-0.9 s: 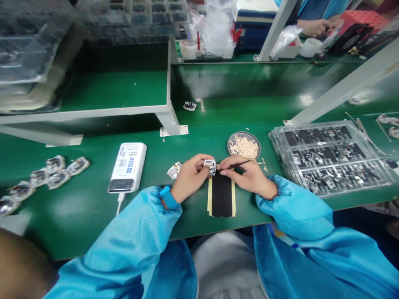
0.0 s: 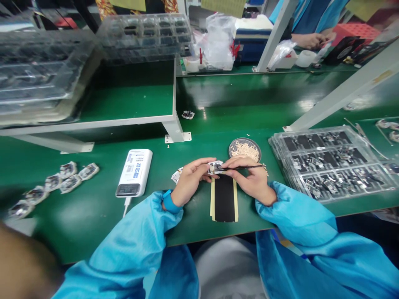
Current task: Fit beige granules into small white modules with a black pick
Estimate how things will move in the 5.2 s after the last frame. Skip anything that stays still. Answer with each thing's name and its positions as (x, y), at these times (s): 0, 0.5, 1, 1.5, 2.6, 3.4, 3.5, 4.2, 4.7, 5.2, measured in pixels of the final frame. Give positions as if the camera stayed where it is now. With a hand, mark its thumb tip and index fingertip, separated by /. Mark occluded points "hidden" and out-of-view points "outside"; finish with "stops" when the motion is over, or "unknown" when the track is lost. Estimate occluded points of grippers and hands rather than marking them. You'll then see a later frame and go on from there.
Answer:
black pick: (242, 168) (240, 170) (240, 170) (238, 170) (241, 169) (249, 168) (260, 169) (310, 163) (320, 149) (234, 165)
small dark circuit board: hidden hidden hidden hidden hidden hidden hidden hidden (299, 153) (216, 173)
left hand: (212, 164)/(216, 160) (212, 164)/(217, 158) (213, 164)/(217, 158) (213, 164)/(217, 157) (214, 165)/(216, 157) (213, 165)/(214, 157) (213, 165)/(213, 158) (220, 171)/(216, 165) (212, 163)/(215, 166) (214, 172)/(213, 159)
right hand: (228, 174)/(230, 168) (225, 176)/(226, 171) (225, 176)/(225, 171) (226, 175)/(226, 172) (226, 174)/(228, 170) (236, 174)/(232, 175) (253, 170)/(245, 174) (298, 167)/(299, 160) (296, 157)/(304, 155) (220, 174)/(221, 174)

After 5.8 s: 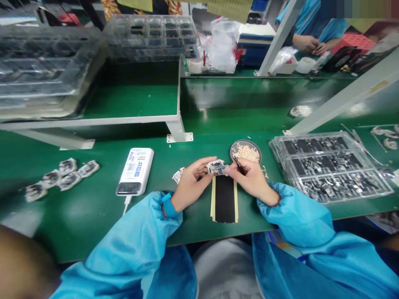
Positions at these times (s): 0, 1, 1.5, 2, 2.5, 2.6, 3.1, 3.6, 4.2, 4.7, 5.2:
black pick: (239, 164) (233, 164) (237, 165) (235, 166) (234, 165) (234, 166) (233, 161) (235, 165) (232, 169) (252, 150) (255, 162)
small white module: (216, 167) (217, 168) (221, 169) (221, 170) (221, 170) (221, 170) (221, 167) (217, 170) (219, 170) (207, 116) (185, 116)
left hand: (216, 174)/(217, 159) (218, 175)/(220, 161) (221, 177)/(219, 161) (221, 176)/(219, 163) (219, 174)/(220, 168) (220, 174)/(220, 169) (221, 170)/(220, 164) (216, 172)/(219, 167) (219, 170)/(223, 165) (209, 123)/(206, 115) (189, 179)/(184, 169)
right hand: (226, 169)/(230, 174) (222, 169)/(228, 178) (220, 174)/(223, 165) (220, 172)/(222, 166) (217, 172)/(219, 169) (217, 171)/(220, 169) (218, 168)/(219, 161) (225, 170)/(223, 168) (227, 173)/(224, 168) (247, 151)/(247, 151) (255, 154)/(245, 164)

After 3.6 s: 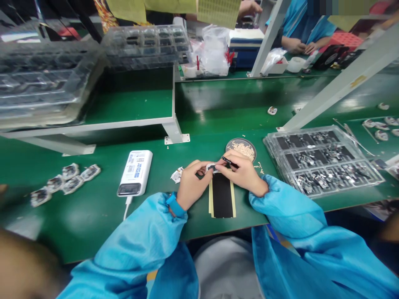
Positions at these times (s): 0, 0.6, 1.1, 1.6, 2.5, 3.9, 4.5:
black pick: (229, 162) (227, 166) (246, 147) (248, 158) (235, 159) (238, 165) (232, 167)
small white module: (211, 167) (213, 167) (202, 118) (180, 118) stops
small white module: (177, 174) (177, 174) (180, 174) (182, 174) (210, 175) (210, 172) (207, 172)
left hand: (212, 170)/(215, 165) (214, 168)/(219, 163) (204, 124)/(201, 116) (187, 178)/(182, 169) (211, 170)/(213, 171) (212, 169)/(211, 166) (209, 165)/(209, 164)
right hand: (220, 167)/(218, 165) (222, 170)/(219, 166) (241, 148)/(242, 149) (246, 150)/(239, 160) (227, 164)/(227, 163) (227, 172)/(227, 167) (226, 173)/(225, 169)

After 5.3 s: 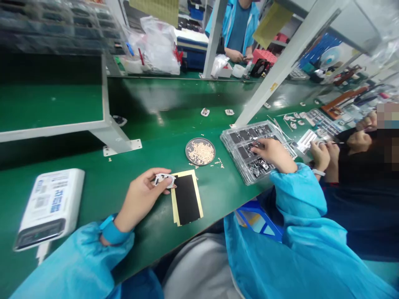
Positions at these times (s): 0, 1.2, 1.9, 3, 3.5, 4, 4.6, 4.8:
black pick: (259, 145) (189, 160) (186, 164) (186, 162) (182, 164) (183, 162) (186, 161) (187, 162)
small white module: (164, 180) (167, 185) (165, 175) (167, 173) (168, 173) (171, 173) stops
small dark circuit board: (251, 149) (174, 166) (167, 176) (168, 174) hidden hidden hidden hidden
left hand: (174, 177)/(169, 170) (165, 174)/(173, 176) (164, 181)/(168, 167) (171, 179)/(168, 165) (170, 179)/(170, 167) (174, 178)/(175, 169) stops
right hand: (252, 148)/(254, 147) (177, 169)/(181, 168) (175, 172)/(181, 179) (172, 174)/(176, 168) (168, 176)/(174, 173) (168, 176)/(177, 172) (176, 170)/(176, 167) (179, 171)/(177, 169)

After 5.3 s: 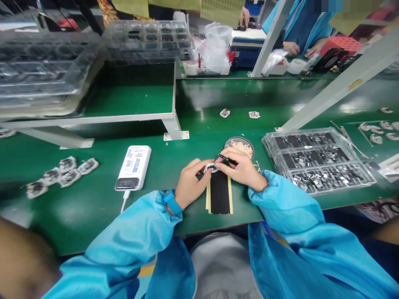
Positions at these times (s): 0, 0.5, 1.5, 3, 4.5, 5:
black pick: (227, 159) (221, 163) (245, 146) (233, 159) (235, 160) (312, 151)
small white module: (211, 168) (215, 166) hidden (188, 121) stops
small white module: (225, 113) (225, 113) (220, 116) (206, 164) (210, 164) (199, 156)
left hand: (210, 169)/(215, 162) (211, 168)/(215, 161) (220, 122)/(215, 115) (209, 165)/(206, 163) (208, 156)/(206, 156) (205, 156)/(198, 144)
right hand: (219, 165)/(218, 163) (218, 169)/(215, 164) (241, 144)/(237, 151) (222, 164)/(220, 162) (225, 167)/(224, 165) (302, 151)/(307, 154)

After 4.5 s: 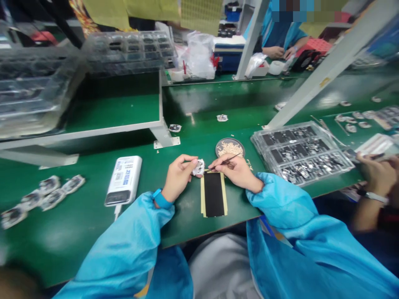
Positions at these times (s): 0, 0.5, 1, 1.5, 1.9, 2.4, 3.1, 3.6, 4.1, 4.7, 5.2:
black pick: (224, 161) (295, 145) (300, 149) (219, 157) (213, 161) (213, 160) (215, 158) (217, 157) (217, 159) (215, 156) (220, 153)
small white module: (198, 168) (185, 161) (195, 169) (193, 172) (195, 165) (197, 162) (199, 160) (201, 160) (203, 161) (204, 162) (204, 165)
small dark circuit board: hidden (283, 150) (289, 154) (206, 158) (198, 169) (199, 165) (199, 164) (201, 163) (203, 165) hidden hidden
left hand: (198, 160)/(196, 160) (195, 160)/(188, 149) (199, 163)/(198, 159) (198, 161)/(200, 162) (195, 163)/(200, 158) (204, 172)/(202, 156) (202, 168)/(201, 154) (204, 169)/(202, 154) (205, 171)/(206, 158) (204, 168)/(205, 162) (204, 169)/(206, 164)
right hand: (215, 169)/(214, 167) (286, 146)/(290, 148) (291, 154)/(298, 148) (210, 163)/(213, 157) (203, 168)/(207, 173) (203, 164)/(208, 173) (203, 165)/(210, 168) (205, 164)/(205, 154) (203, 168)/(204, 162) (201, 164)/(207, 165) (210, 158)/(209, 159)

